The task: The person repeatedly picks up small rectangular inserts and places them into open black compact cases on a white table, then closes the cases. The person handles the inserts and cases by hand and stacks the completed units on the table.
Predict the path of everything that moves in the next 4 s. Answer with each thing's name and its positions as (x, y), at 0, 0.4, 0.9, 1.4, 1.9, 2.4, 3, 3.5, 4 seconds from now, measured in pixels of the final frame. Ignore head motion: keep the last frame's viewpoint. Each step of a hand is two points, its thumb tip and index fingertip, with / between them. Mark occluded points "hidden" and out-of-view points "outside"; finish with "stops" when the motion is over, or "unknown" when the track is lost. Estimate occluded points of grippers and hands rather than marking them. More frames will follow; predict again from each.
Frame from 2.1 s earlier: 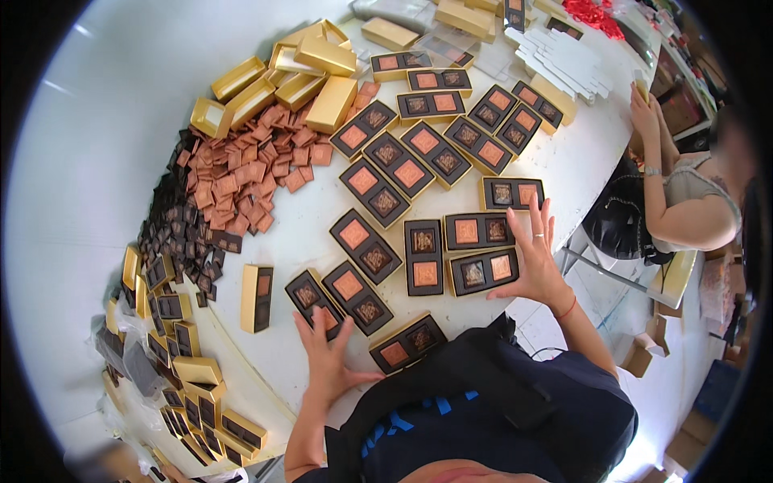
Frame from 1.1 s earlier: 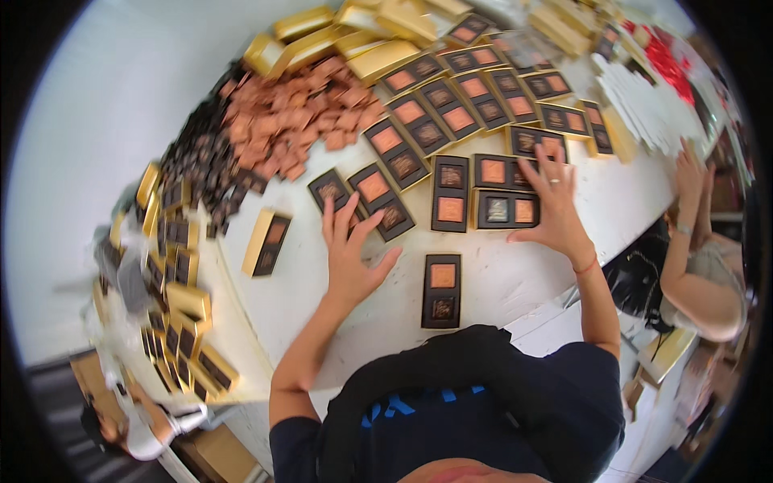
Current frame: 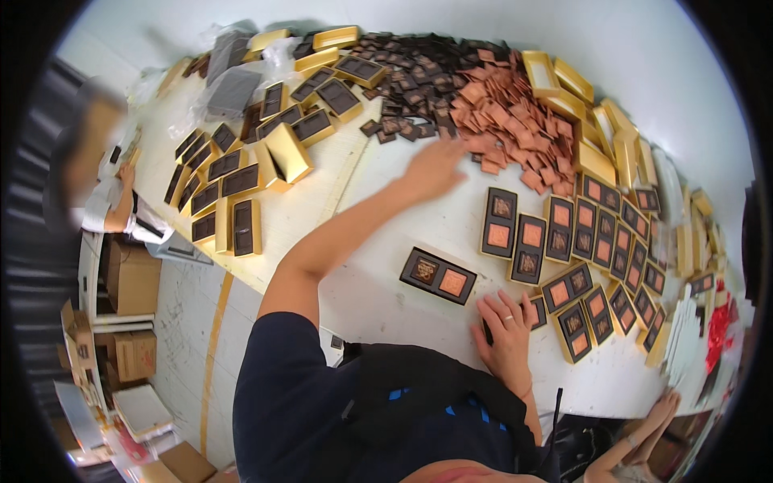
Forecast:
gold box with black tray: (287, 153) (286, 153) (392, 199) (400, 203) (401, 205) (402, 207) (406, 206) (406, 207) (400, 206)
dark square insert: hidden (466, 199) (472, 189) (414, 195) (406, 199) (406, 199) (411, 210) stops
copper square insert: hidden hidden hidden hidden hidden hidden (491, 148) (399, 189) (385, 204)
left hand: (463, 181)/(466, 148) (319, 163)/(293, 129) (379, 191)/(374, 179) (392, 229)/(390, 189) (394, 228)/(390, 190) (395, 231)/(390, 193) (370, 185)/(358, 154) (394, 230)/(392, 184) (398, 230)/(389, 171)
right hand: (470, 337)/(478, 307) (482, 289)/(474, 257) (475, 194)/(474, 185) (429, 193)/(418, 182) (440, 229)/(418, 210) (435, 207)/(424, 192) (490, 153)/(489, 148) (414, 191)/(404, 176) (393, 209)/(388, 200)

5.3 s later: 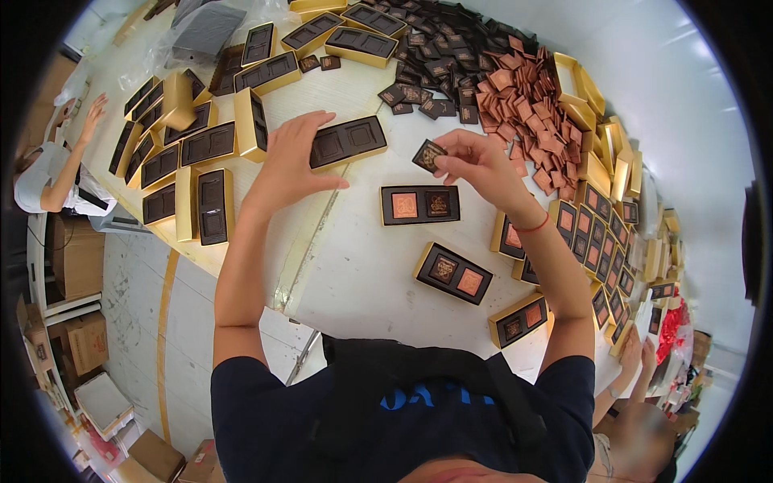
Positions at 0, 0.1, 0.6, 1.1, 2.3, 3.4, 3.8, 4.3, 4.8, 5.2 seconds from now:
gold box with black tray: (420, 204) (420, 204) (420, 204) (420, 204) (420, 204) (416, 245) stops
gold box with black tray: (347, 142) (347, 142) (353, 150) (374, 143) (356, 146) (403, 194) (404, 211) stops
gold box with black tray: (361, 46) (361, 46) (361, 46) (361, 46) (361, 46) (361, 46) (354, 42) (369, 70) (421, 146) (419, 153)
dark square insert: (437, 204) (437, 204) (437, 204) (437, 204) (437, 204) (431, 235) (434, 245) stops
copper square insert: (405, 205) (405, 205) (405, 205) (405, 205) (405, 205) (405, 256) stops
dark square insert: (429, 156) (414, 147) (353, 151) hidden (353, 151) (377, 194) (388, 214) stops
copper square insert: hidden hidden hidden (499, 141) (376, 144) (412, 191) (420, 205) stops
copper square insert: hidden hidden hidden hidden hidden hidden (497, 171) (476, 155) (439, 131) (433, 153)
left hand: (345, 175)/(335, 117) (343, 171)/(340, 124) (359, 175)/(353, 111) (338, 185)/(355, 146) (350, 187)/(356, 156) (388, 201)/(389, 184) (352, 61)/(351, 26) (365, 96)/(355, 59) (407, 165)/(424, 126) (405, 175)/(415, 148)
right hand: (438, 158)/(428, 150) (422, 147)/(412, 138) (360, 146)/(358, 141) (497, 153)/(507, 149) (399, 162)/(390, 143) (478, 180)/(491, 166) (497, 174)/(509, 165) (485, 157)/(478, 145) (443, 137)/(440, 124) (437, 152)/(441, 143)

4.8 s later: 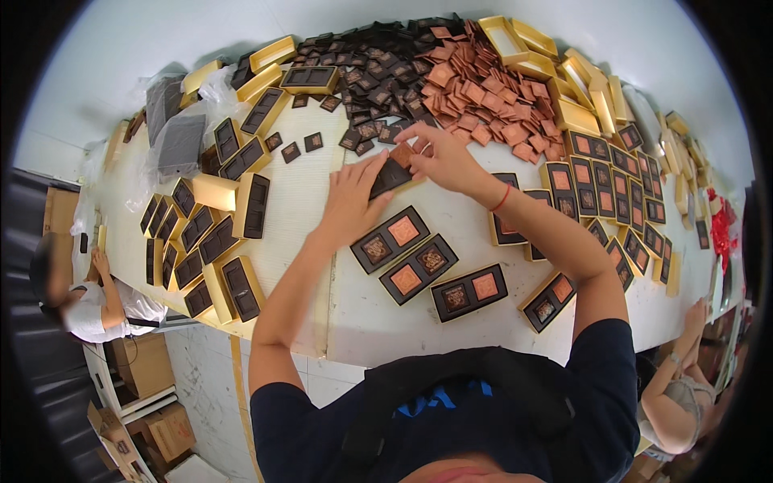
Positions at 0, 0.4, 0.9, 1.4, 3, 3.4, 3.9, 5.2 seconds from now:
gold box with black tray: (389, 175) (388, 183) (390, 187) (387, 188) (395, 191) (396, 191) (415, 190) (448, 213)
gold box with black tray: (251, 205) (251, 205) (251, 205) (251, 205) (251, 205) (251, 205) (251, 205) (365, 191)
copper square insert: (402, 153) (403, 176) (405, 184) (401, 182) (408, 184) (409, 184) (432, 186) (464, 212)
dark square insert: hidden hidden hidden (382, 142) (382, 197) (381, 195) (400, 192) (431, 214)
left hand: (388, 196)/(387, 156) (390, 206)/(386, 179) (383, 210)/(384, 203) (389, 217)/(373, 176) (393, 216)/(381, 191) (391, 209)/(378, 189) (326, 191)/(306, 169) (367, 217)/(340, 177)
right hand: (407, 157)/(400, 147) (408, 173)/(409, 162) (412, 171)/(405, 165) (404, 143)/(389, 137) (409, 192)/(392, 172) (412, 207)/(391, 173) (432, 208)/(405, 165) (382, 135)/(372, 137)

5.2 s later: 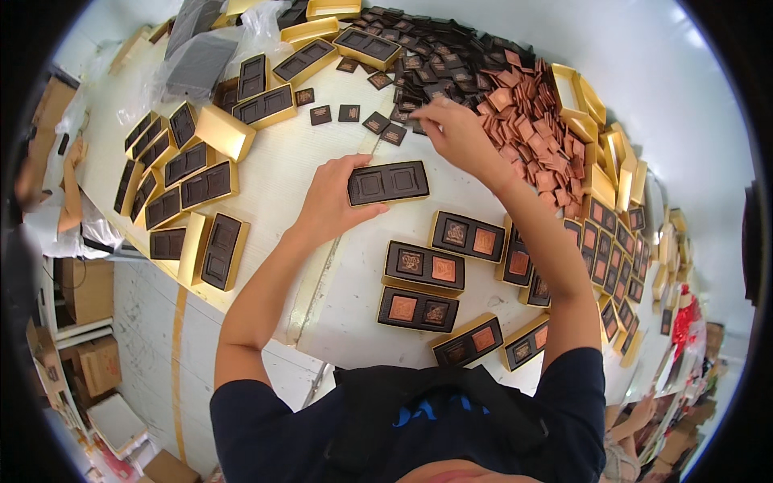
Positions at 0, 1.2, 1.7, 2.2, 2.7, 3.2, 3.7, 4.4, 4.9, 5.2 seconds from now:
gold box with black tray: (388, 182) (391, 183) (390, 182) (392, 183) (391, 182) (392, 181) (391, 183) (393, 201) (394, 217) (394, 217)
gold box with black tray: hidden hidden (244, 143) (244, 143) (244, 143) (244, 143) (244, 143) (244, 143) (300, 129) (346, 171)
dark square insert: (417, 121) (408, 177) (407, 176) (405, 180) hidden hidden hidden hidden (410, 211) (410, 211)
copper square insert: hidden hidden (537, 131) (402, 171) (376, 181) (400, 168) (374, 178) (376, 205) (377, 223) (377, 223)
dark square insert: hidden hidden hidden hidden hidden hidden hidden (371, 122) (399, 123) (375, 144)
left hand: (381, 210)/(368, 158) (382, 206)/(370, 161) (380, 209)/(369, 160) (383, 209)/(373, 159) (388, 208)/(377, 159) (387, 207)/(374, 157) (389, 208)/(375, 151) (347, 173)/(323, 124) (296, 156)/(291, 119) (332, 172)/(346, 147)
right hand: (425, 132)/(414, 130) (508, 138)/(507, 125) (539, 142)/(536, 124) (426, 178)/(410, 167) (385, 174)/(385, 170) (411, 167)/(394, 151) (383, 177)/(371, 166) (406, 232)/(384, 205) (400, 135)/(401, 124) (382, 147)/(372, 137)

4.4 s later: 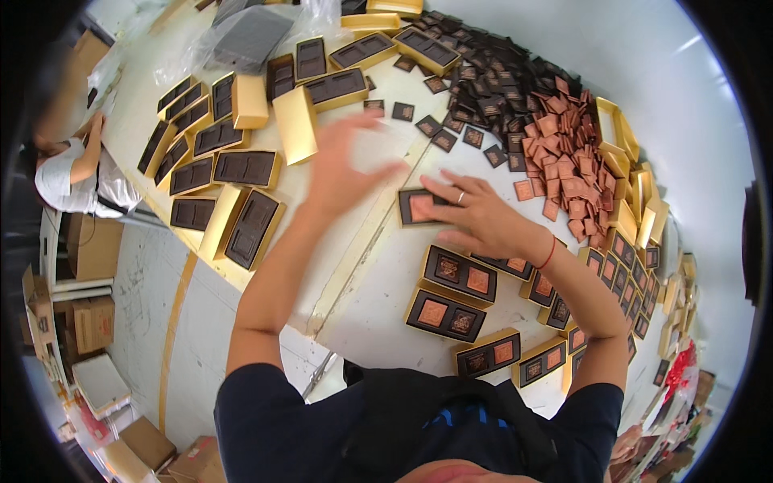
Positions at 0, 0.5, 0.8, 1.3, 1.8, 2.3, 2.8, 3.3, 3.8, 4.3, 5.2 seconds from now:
gold box with black tray: (437, 206) (436, 227) stops
gold box with black tray: (296, 124) (357, 120) (396, 169) (397, 165) (408, 167) (412, 172) (405, 174) (405, 174) (405, 175) (429, 199) (429, 199)
gold box with black tray: (254, 228) (254, 228) (254, 228) (254, 228) (254, 228) (254, 228) (254, 228) (254, 228) (254, 228) (253, 226) (382, 154)
copper square insert: (422, 208) (421, 230) stops
dark square insert: (428, 126) (448, 130) (428, 148) (412, 162) (419, 166) (424, 169) (448, 199) stops
copper square insert: hidden hidden hidden hidden (533, 150) (481, 153) (394, 151) (394, 174) (393, 180) (413, 200) (413, 200)
left hand: (395, 172)/(379, 119) (343, 146)/(345, 108) (377, 168)/(395, 145) (382, 162)/(400, 145) (394, 176)/(412, 165) (401, 177)/(413, 160) (382, 150)/(379, 142) (372, 167)/(371, 150) (395, 183)/(385, 166) (256, 246)/(240, 227) (376, 178)/(359, 123)
right hand: (444, 239)/(426, 209) (446, 143)/(449, 132) (433, 151)/(424, 140) (417, 163)/(421, 154) (531, 154)/(539, 136) (485, 135)/(488, 148) (404, 142)/(402, 131) (397, 171)/(391, 164) (421, 201)/(414, 174) (497, 200)/(506, 182) (372, 144)/(380, 137)

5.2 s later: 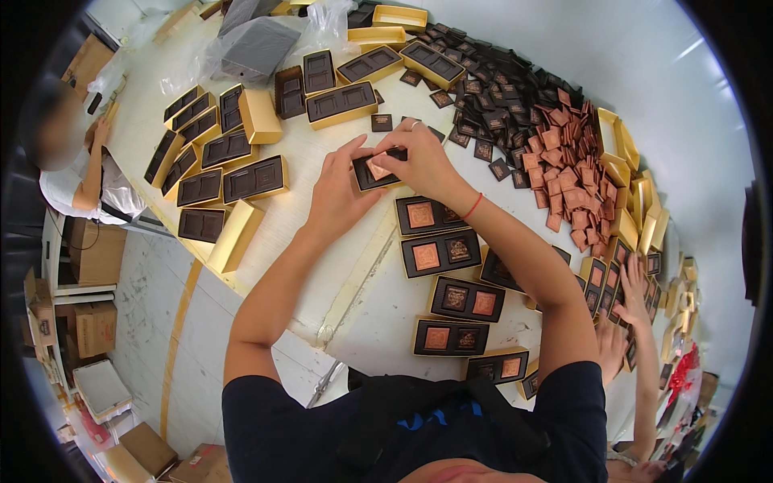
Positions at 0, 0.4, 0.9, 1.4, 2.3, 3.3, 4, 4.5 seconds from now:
gold box with black tray: (547, 286) (547, 286) (547, 286) (547, 286) (547, 286) (594, 271) (619, 270) (619, 270)
gold box with black tray: (541, 371) (541, 371) (541, 371) (541, 371) (551, 365) (565, 365) hidden hidden
gold box with black tray: (496, 366) (496, 366) (496, 366) (496, 366) (496, 371) (546, 402) (591, 394) hidden
gold box with black tray: (451, 338) (451, 338) (451, 338) (451, 338) (451, 338) (533, 391) (578, 390) (578, 390)
gold box with black tray: (466, 299) (466, 299) (466, 299) (466, 299) (466, 299) (541, 359) (586, 353) hidden
gold box with black tray: (505, 272) (505, 272) (505, 272) (505, 272) (505, 272) (576, 313) (613, 311) (613, 311)
gold box with black tray: (441, 252) (441, 252) (441, 252) (441, 252) (448, 262) (545, 332) (582, 333) (582, 333)
gold box with black tray: (435, 214) (435, 214) (435, 214) (435, 214) (438, 221) (542, 296) (583, 299) hidden
gold box with black tray: (386, 168) (387, 167) (393, 167) (395, 166) (418, 184) (542, 262) (587, 270) (587, 270)
gold box with black tray: (342, 104) (342, 104) (342, 104) (342, 104) (342, 104) (342, 104) (345, 100) (425, 222)
dark square insert: (467, 339) (467, 339) (467, 339) (467, 339) (467, 339) (528, 388) (579, 380) hidden
copper square insert: (437, 337) (437, 337) (437, 337) (437, 337) (437, 337) (502, 389) (562, 387) hidden
dark square insert: (454, 297) (454, 297) (454, 297) (454, 297) (454, 297) (529, 359) (581, 354) hidden
copper square insert: (484, 303) (484, 303) (484, 303) (484, 303) (484, 303) (554, 361) (598, 351) hidden
copper square insert: (523, 274) (523, 274) (523, 274) (523, 274) (523, 274) (583, 302) (617, 301) hidden
dark square insert: (500, 262) (500, 262) (500, 262) (500, 262) (500, 262) (574, 326) (611, 324) hidden
dark square insert: (458, 249) (458, 249) (458, 249) (458, 249) (462, 258) (545, 329) (589, 327) hidden
copper square insert: (425, 256) (425, 256) (425, 256) (425, 256) (426, 265) (518, 326) (570, 329) hidden
dark square insert: (452, 213) (452, 213) (452, 213) (452, 213) (451, 217) (553, 297) (596, 299) hidden
copper square insert: (419, 215) (419, 215) (419, 215) (419, 215) (422, 223) (530, 293) (579, 299) hidden
copper square insert: (379, 167) (378, 172) (379, 171) (379, 170) (391, 185) (519, 255) (576, 267) hidden
dark square insert: hidden (429, 136) (429, 127) (409, 158) (429, 182) (551, 264) (594, 271) hidden
left hand: (381, 192)/(364, 138) (378, 191)/(379, 158) (377, 193)/(380, 162) (379, 191)/(374, 158) (406, 275)/(411, 190) (511, 333)/(541, 272) (359, 123)/(337, 78) (394, 245)/(399, 214)
right hand: (377, 158)/(385, 152) (399, 167)/(396, 163) (437, 125)/(430, 122) (420, 152)/(402, 143) (469, 390)/(494, 321) (523, 406)/(560, 370) (604, 360)/(622, 342) (543, 201)/(554, 199)

